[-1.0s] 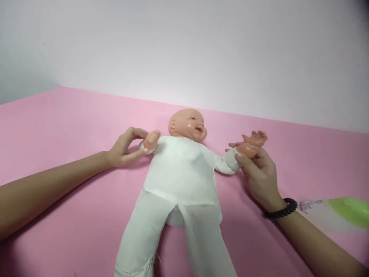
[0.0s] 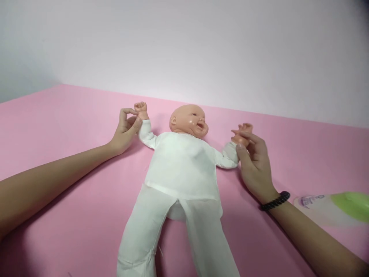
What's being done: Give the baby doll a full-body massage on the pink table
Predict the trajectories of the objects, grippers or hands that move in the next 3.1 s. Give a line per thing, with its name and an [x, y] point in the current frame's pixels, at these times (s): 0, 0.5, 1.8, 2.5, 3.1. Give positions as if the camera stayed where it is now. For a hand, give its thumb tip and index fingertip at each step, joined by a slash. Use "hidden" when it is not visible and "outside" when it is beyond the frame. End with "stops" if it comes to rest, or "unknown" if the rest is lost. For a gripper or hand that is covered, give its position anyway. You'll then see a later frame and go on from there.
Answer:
left hand: [145, 121]/[139, 115] [141, 169]/[146, 157] [146, 122]/[151, 120] [143, 122]/[144, 119] [141, 166]/[143, 161]
right hand: [236, 146]/[240, 132] [222, 181]/[217, 177] [232, 142]/[230, 136] [234, 149]/[231, 135] [225, 185]/[227, 188]

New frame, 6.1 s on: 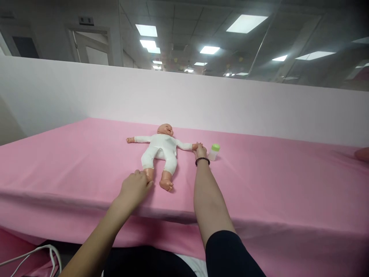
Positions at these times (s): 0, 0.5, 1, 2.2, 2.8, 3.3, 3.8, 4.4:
left hand: [149, 180]/[144, 182] [142, 182]/[136, 182] [150, 145]/[148, 141] [136, 185]/[132, 182] [159, 148]/[156, 143] [152, 153]/[147, 150] [137, 184]/[134, 183] [161, 149]/[159, 145]

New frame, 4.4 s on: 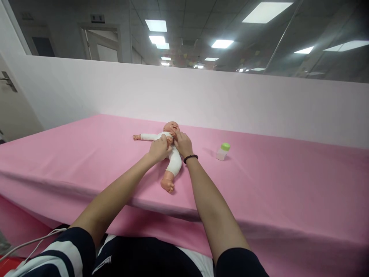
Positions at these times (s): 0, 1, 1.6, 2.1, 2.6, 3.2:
left hand: [168, 145]/[166, 141] [144, 171]/[138, 169] [168, 146]/[165, 141] [152, 160]/[145, 157] [147, 163]/[140, 162] [169, 147]/[165, 143]

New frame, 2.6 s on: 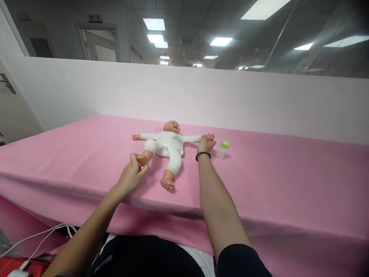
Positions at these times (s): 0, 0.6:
left hand: [147, 162]/[140, 161] [169, 147]/[165, 142]
right hand: [204, 136]/[208, 134] [175, 137]/[175, 128]

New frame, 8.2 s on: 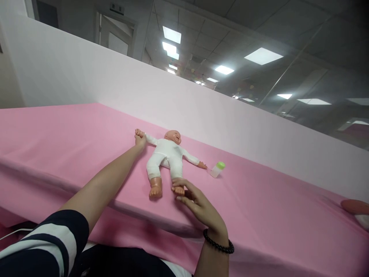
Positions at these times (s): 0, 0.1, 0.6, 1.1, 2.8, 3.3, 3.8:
right hand: [178, 195]/[173, 185] [181, 180]/[176, 171] [165, 155]/[162, 151] [176, 204]/[173, 198] [182, 189]/[181, 176] [172, 148]/[175, 144] [184, 189]/[181, 180]

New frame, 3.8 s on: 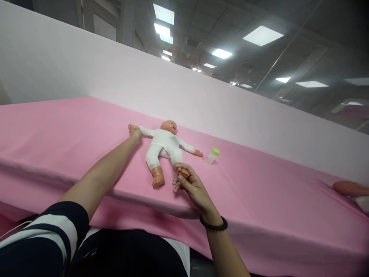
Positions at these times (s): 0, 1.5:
right hand: [178, 175]/[176, 167] [170, 186]/[165, 179]

